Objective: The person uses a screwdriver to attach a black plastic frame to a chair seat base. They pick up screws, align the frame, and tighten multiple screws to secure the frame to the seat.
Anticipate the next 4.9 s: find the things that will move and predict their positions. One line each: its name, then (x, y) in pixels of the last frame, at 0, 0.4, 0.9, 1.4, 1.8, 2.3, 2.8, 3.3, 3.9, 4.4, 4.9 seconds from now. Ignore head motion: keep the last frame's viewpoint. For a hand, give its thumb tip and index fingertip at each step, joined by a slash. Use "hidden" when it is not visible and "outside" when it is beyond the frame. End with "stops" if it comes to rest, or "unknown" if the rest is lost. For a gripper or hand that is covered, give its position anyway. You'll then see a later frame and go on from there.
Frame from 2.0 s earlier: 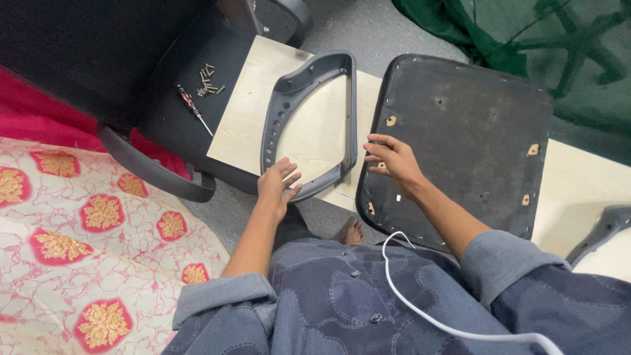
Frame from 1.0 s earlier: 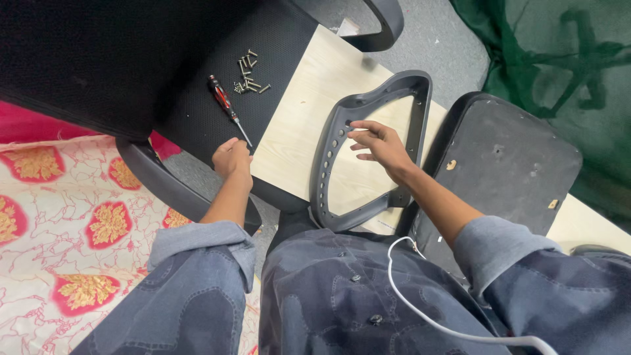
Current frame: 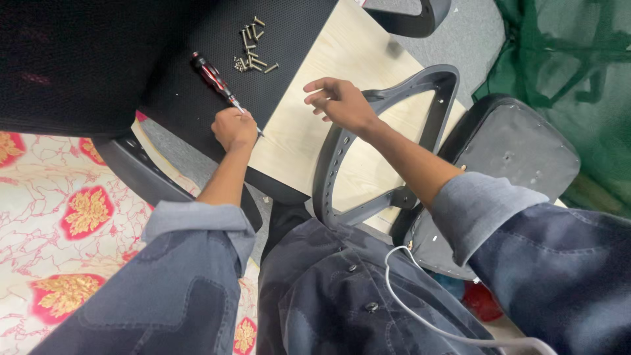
red and black screwdriver: (224, 92) (331, 123) (400, 175) (401, 179) (392, 172) (388, 168) (385, 169) (383, 161) (382, 153) (363, 135) (359, 132)
bunch of small silver screws: (240, 65) (240, 65) (240, 65) (240, 65) hidden hidden hidden (248, 87) hidden hidden hidden
left hand: (246, 113)/(246, 114) (309, 145)/(314, 139) (322, 160)/(324, 154) (263, 103)/(255, 97) (271, 89)/(260, 78) (272, 95)/(247, 75) (268, 105)/(256, 87) (256, 98)/(250, 71) (252, 84)/(252, 78) (267, 101)/(266, 95) (356, 139)/(358, 129)
right hand: (315, 101)/(307, 92) (318, 115)/(328, 91) (362, 125)/(357, 128) (362, 127)/(356, 134) (358, 123)/(353, 131) (357, 122)/(353, 131) (356, 125)/(352, 133) (354, 122)/(350, 131) (358, 122)/(353, 129) (363, 105)/(355, 112) (357, 94)/(318, 90)

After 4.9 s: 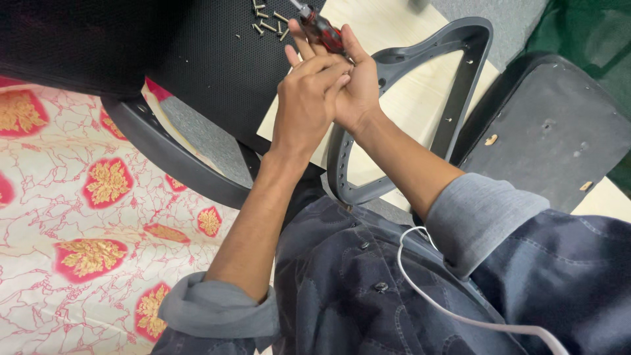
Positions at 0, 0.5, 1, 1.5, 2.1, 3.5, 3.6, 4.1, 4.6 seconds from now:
red and black screwdriver: (314, 24) (328, 22) (318, 25) (323, 30) (324, 25) (332, 40) (331, 41) (347, 39) (446, 77)
bunch of small silver screws: hidden hidden (347, 65) (351, 64) (352, 61) (360, 74) (358, 74) (368, 78) hidden
single small silver screw: (238, 36) (238, 36) (238, 36) (238, 36) hidden (242, 32) (245, 28) (292, 40) hidden
left hand: (344, 75)/(346, 63) (346, 80)/(346, 66) (295, 86)/(293, 82) (231, 49)/(218, 27) (237, 36)/(235, 34) (234, 49)/(230, 47) (237, 45)/(233, 44) (273, 49)/(272, 42) (475, 135)/(480, 125)
right hand: (348, 29)/(306, 25) (358, 18)/(315, 12) (366, 17)/(343, 19) (368, 17)/(349, 19) (369, 14)/(350, 14) (377, 25)/(359, 29) (377, 27)/(358, 30) (391, 33)/(373, 34) (490, 86)/(474, 81)

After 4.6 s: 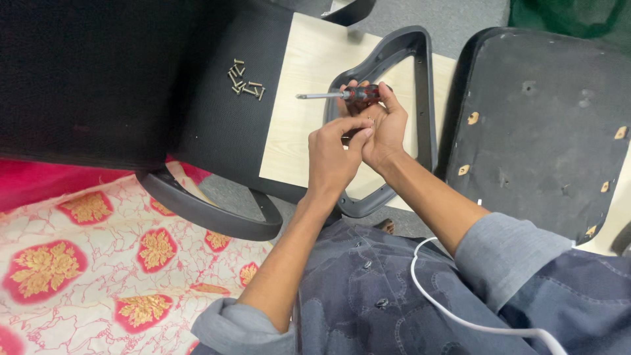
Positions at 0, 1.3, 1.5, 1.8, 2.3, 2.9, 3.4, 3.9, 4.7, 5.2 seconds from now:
red and black screwdriver: (345, 95) (536, 97) (552, 92) (536, 85) (433, 103) (404, 126) (408, 126) (418, 124) (432, 130) (444, 140)
bunch of small silver screws: hidden outside outside outside (519, 136) hidden hidden (537, 97) (615, 84) (615, 84)
left hand: (368, 128)/(369, 119) (567, 96)/(538, 85) (577, 93)/(553, 83) (537, 84)/(524, 80) (423, 104)/(417, 103) (396, 125)/(390, 125) (401, 125)/(394, 125) (411, 126)/(403, 123) (412, 128)/(413, 127) (401, 129)/(408, 130)
right hand: (384, 85)/(366, 88) (562, 96)/(549, 96) (583, 93)/(567, 90) (591, 94)/(560, 87) (481, 138)/(474, 131) (467, 117)/(463, 112) (465, 112)/(459, 106) (486, 118)/(476, 107) (469, 129)/(452, 120) (436, 151)/(441, 170)

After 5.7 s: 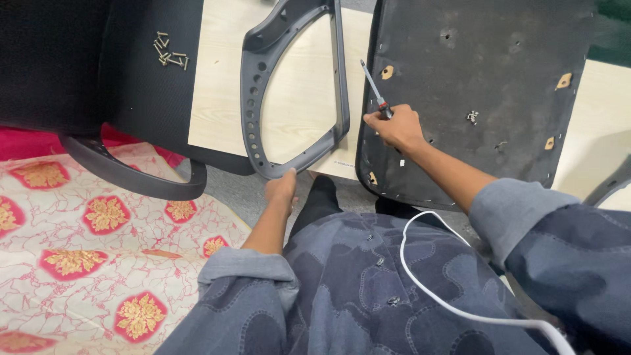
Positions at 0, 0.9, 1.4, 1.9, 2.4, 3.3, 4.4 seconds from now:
red and black screwdriver: (382, 105) (368, 93) (425, 103) (519, 129) (533, 144) (514, 145) (459, 141)
black plastic armrest frame: (261, 65) (275, 62) (318, 53) (433, 69) (474, 83) (457, 79) (452, 76)
left hand: (294, 169)/(288, 180) (281, 158)/(282, 159) (325, 176)/(319, 171) (389, 174)/(380, 161) (403, 177)/(395, 173) (379, 171)/(360, 153) (367, 170)/(358, 169)
right hand: (367, 118)/(374, 125) (363, 111)/(368, 120) (412, 121)/(418, 131) (495, 142)/(496, 150) (510, 157)/(510, 164) (506, 160)/(514, 152) (462, 152)/(464, 145)

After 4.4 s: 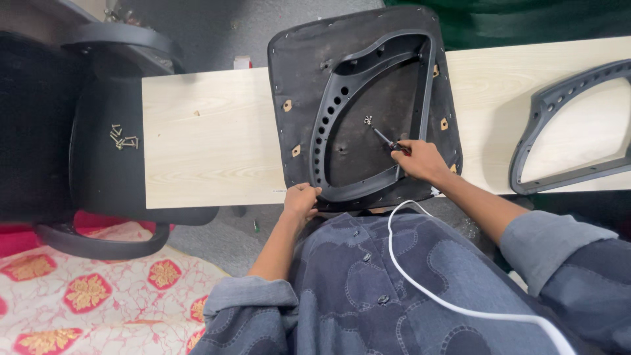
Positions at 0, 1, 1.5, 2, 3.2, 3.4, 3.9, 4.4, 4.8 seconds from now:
red and black screwdriver: (391, 145) (391, 170) (399, 174) (411, 179) (408, 179) (406, 181) (409, 184) (406, 187) (402, 191)
black plastic armrest frame: (344, 90) (346, 105) (346, 105) (346, 105) (346, 105) (329, 115) (330, 115) (334, 118) (339, 122)
single small silver screw: hidden hidden (353, 151) (362, 155) (367, 168) (370, 175) (378, 185) hidden hidden
left hand: (319, 188)/(313, 189) (336, 145)/(346, 158) (348, 149)/(357, 151) (357, 154)/(365, 154) (367, 181)/(362, 171) (368, 196)/(360, 178) (369, 197)/(366, 180) (371, 195)/(369, 184) (368, 203)/(367, 191)
right hand: (395, 153)/(398, 147) (396, 184)/(394, 167) (409, 190)/(400, 171) (419, 195)/(411, 171) (414, 191)/(415, 173) (413, 193)/(412, 174) (422, 191)/(415, 176) (420, 194)/(413, 179) (414, 195)/(410, 183)

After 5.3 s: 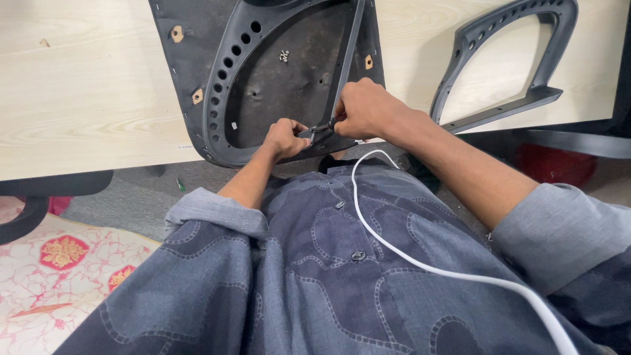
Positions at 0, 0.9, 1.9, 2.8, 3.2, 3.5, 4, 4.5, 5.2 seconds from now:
red and black screwdriver: (333, 124) (333, 119) (341, 105) (342, 104) (339, 103) (338, 99) (332, 107) (334, 105) (332, 110)
black plastic armrest frame: (255, 26) (256, 25) (264, 24) stops
left hand: (307, 142)/(304, 131) (306, 152)/(304, 128) (303, 154)/(303, 131) (294, 152)/(300, 129) (294, 154)/(300, 129) (292, 152)/(301, 127) (290, 148)/(303, 126) (291, 152)/(299, 127) (292, 153)/(298, 126)
right hand: (345, 124)/(343, 118) (344, 128)/(341, 110) (349, 111)/(345, 93) (346, 107)/(351, 85) (338, 94)/(349, 84) (350, 109)/(335, 97) (337, 101)/(357, 112) (345, 110)/(334, 103) (336, 111)/(347, 111)

